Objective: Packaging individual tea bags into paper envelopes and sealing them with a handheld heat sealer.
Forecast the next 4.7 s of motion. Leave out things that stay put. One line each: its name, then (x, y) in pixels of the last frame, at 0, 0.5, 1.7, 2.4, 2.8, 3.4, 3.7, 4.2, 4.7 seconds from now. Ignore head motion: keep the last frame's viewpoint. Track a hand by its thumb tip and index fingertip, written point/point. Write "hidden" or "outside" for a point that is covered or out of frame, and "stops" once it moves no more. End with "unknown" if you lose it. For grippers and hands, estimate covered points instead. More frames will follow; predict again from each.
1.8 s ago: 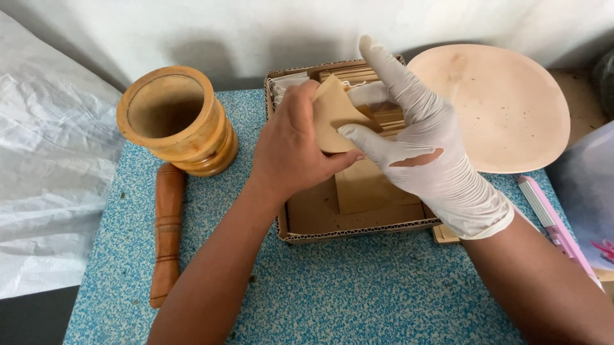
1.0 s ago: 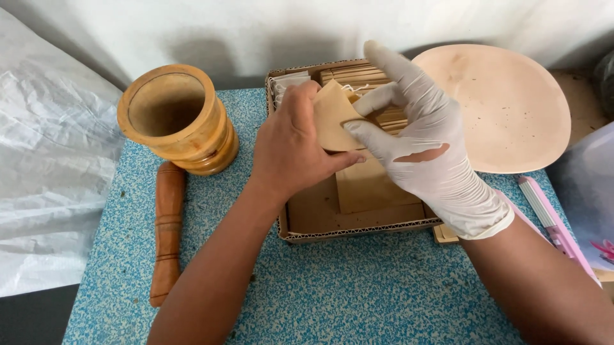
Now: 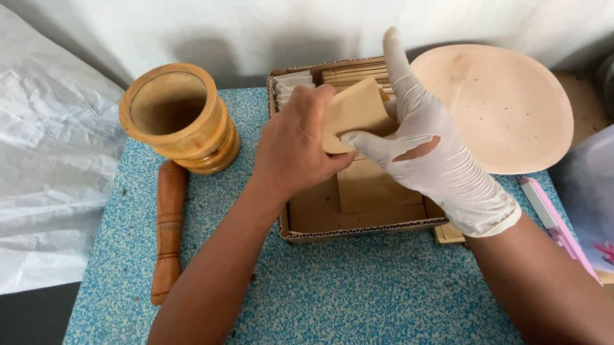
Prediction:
brown paper envelope: (353, 114) (353, 111) (334, 114) (334, 126) (336, 131) (336, 133) (333, 132) (327, 135) (351, 159)
left hand: (353, 153)/(332, 96) (364, 158)/(328, 95) (362, 149)/(320, 82) (365, 153)/(321, 88) (356, 157)/(319, 101) (348, 154)/(319, 105) (362, 156)/(319, 103) (367, 171)/(317, 99) (331, 147)/(323, 143)
right hand: (360, 137)/(397, 30) (359, 130)/(398, 32) (357, 122)/(381, 42) (367, 110)/(356, 72) (379, 146)/(344, 72) (341, 158)/(333, 79) (345, 139)/(334, 83) (354, 133)/(338, 82) (357, 139)/(347, 70)

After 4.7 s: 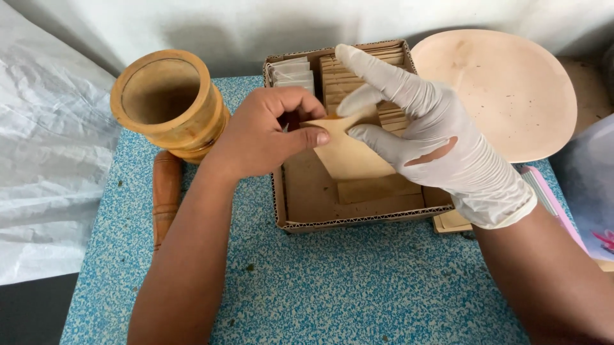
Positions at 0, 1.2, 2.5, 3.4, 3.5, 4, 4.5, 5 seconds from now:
brown paper envelope: (350, 148) (361, 155) (335, 138) (333, 123) (332, 124) (336, 141) (338, 134) (338, 134)
left hand: (330, 136)/(321, 131) (339, 151)/(326, 143) (318, 125)/(311, 102) (335, 170)/(325, 82) (337, 173)/(325, 82) (338, 170)/(327, 88) (374, 171)/(364, 82) (517, 195)/(514, 104)
right hand: (355, 126)/(345, 54) (388, 136)/(396, 130) (354, 138)/(357, 111) (348, 138)/(348, 124) (350, 139)/(349, 126) (351, 140)/(350, 113) (372, 135)/(369, 97) (503, 151)/(506, 125)

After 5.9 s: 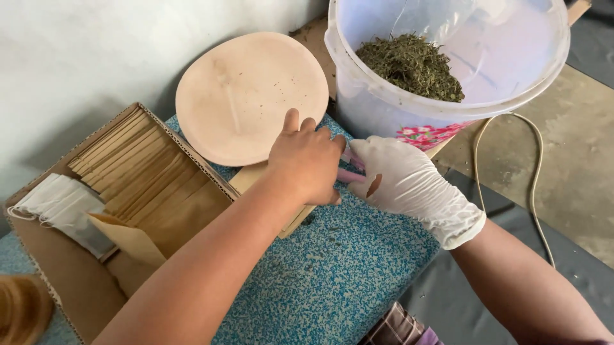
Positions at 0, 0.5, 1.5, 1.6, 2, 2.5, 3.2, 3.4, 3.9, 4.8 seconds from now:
brown paper envelope: (129, 240) (130, 240) (131, 242) (116, 240) (111, 235) (99, 243) (87, 244) (92, 242) (94, 241) (99, 238)
pink handheld heat sealer: (353, 169) (279, 160) (83, 212) (82, 211) (70, 207) (52, 216) (39, 206) (48, 205) (57, 216) (29, 220)
left hand: (337, 197)/(338, 144) (253, 200)/(254, 135) (97, 242)/(81, 249) (75, 237)/(65, 243) (63, 228)/(55, 235) (40, 244)/(55, 251) (26, 249)/(46, 255) (28, 244)/(44, 252) (38, 241)/(42, 249) (41, 249)/(37, 258)
right hand: (349, 184)/(354, 154) (265, 186)/(243, 123) (120, 205)/(116, 185) (109, 212)/(112, 176) (116, 203)/(83, 181) (104, 208)/(63, 184) (100, 200)/(61, 165) (105, 203)/(66, 168) (111, 211)/(75, 179) (87, 216)/(41, 177)

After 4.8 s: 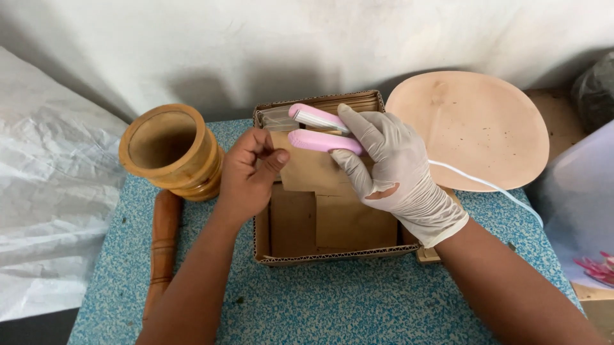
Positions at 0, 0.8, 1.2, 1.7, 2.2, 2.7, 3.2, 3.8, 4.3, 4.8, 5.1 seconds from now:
brown paper envelope: (312, 166) (306, 169) (308, 167) (308, 170) (299, 162) (298, 162) (295, 159) hidden hidden (302, 170) (305, 172)
pink handheld heat sealer: (331, 132) (325, 143) (325, 142) (327, 144) (324, 148) (322, 149) (328, 149) (322, 152) (322, 154) (318, 155) (317, 159)
left hand: (285, 150)/(278, 154) (292, 145)/(293, 149) (296, 149)/(290, 150) (311, 160)/(283, 115) (328, 163)/(311, 130) (319, 163)/(304, 138) (323, 162)/(304, 128) (314, 156)/(309, 130) (317, 158)/(311, 138) (324, 174)/(301, 124) (315, 169)/(306, 146)
right hand: (338, 149)/(343, 107) (334, 154)/(335, 123) (336, 150)/(334, 125) (346, 151)/(335, 133) (342, 153)/(339, 132) (339, 153)/(337, 151) (339, 154)/(349, 173) (337, 144)/(350, 165) (332, 149)/(350, 157) (328, 151)/(351, 160) (326, 155)/(347, 159)

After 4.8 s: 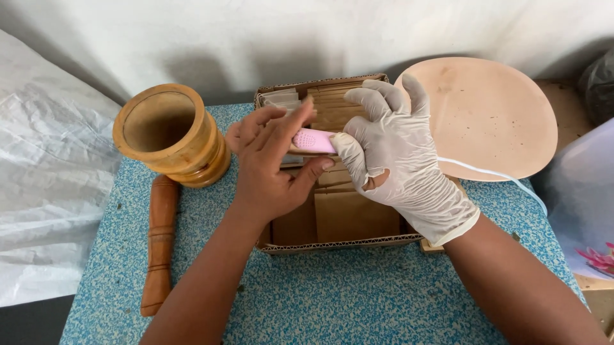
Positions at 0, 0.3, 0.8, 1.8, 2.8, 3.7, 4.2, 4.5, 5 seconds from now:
left hand: (331, 161)/(308, 108) (322, 155)/(313, 132) (326, 157)/(313, 133) (341, 157)/(322, 118) (321, 160)/(308, 108) (321, 161)/(316, 147) (319, 156)/(318, 147) (319, 156)/(320, 144) (306, 146)/(299, 137)
right hand: (334, 138)/(357, 148) (333, 142)/(354, 146) (333, 142)/(354, 151) (336, 141)/(351, 142) (350, 133)/(365, 142) (327, 141)/(349, 139) (330, 144)/(347, 138) (328, 142)/(347, 139) (336, 138)/(360, 142)

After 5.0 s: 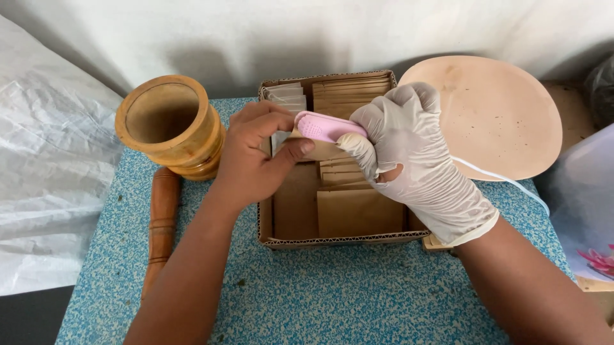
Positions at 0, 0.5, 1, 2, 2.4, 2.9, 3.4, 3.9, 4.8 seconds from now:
brown paper envelope: (319, 149) (313, 157) (319, 158) (333, 157) (333, 157) (333, 157) (333, 157) (333, 157) (321, 150)
pink handheld heat sealer: (333, 128) (334, 130) (337, 131) (394, 127) (527, 161) (549, 215) (545, 227) (539, 227) (539, 227)
left hand: (312, 140)/(306, 130) (307, 138)/(306, 127) (304, 144)/(310, 120) (363, 124)/(371, 84) (492, 149)/(497, 118) (540, 208)/(545, 188) (523, 232)/(535, 209) (517, 222)/(537, 188) (308, 162)/(314, 112)
right hand: (343, 132)/(366, 137) (335, 142)/(362, 138) (336, 135)/(376, 151) (378, 154)/(415, 127) (483, 180)/(553, 201) (515, 226)/(563, 241) (515, 237)/(560, 243) (522, 227)/(559, 208) (335, 132)/(329, 100)

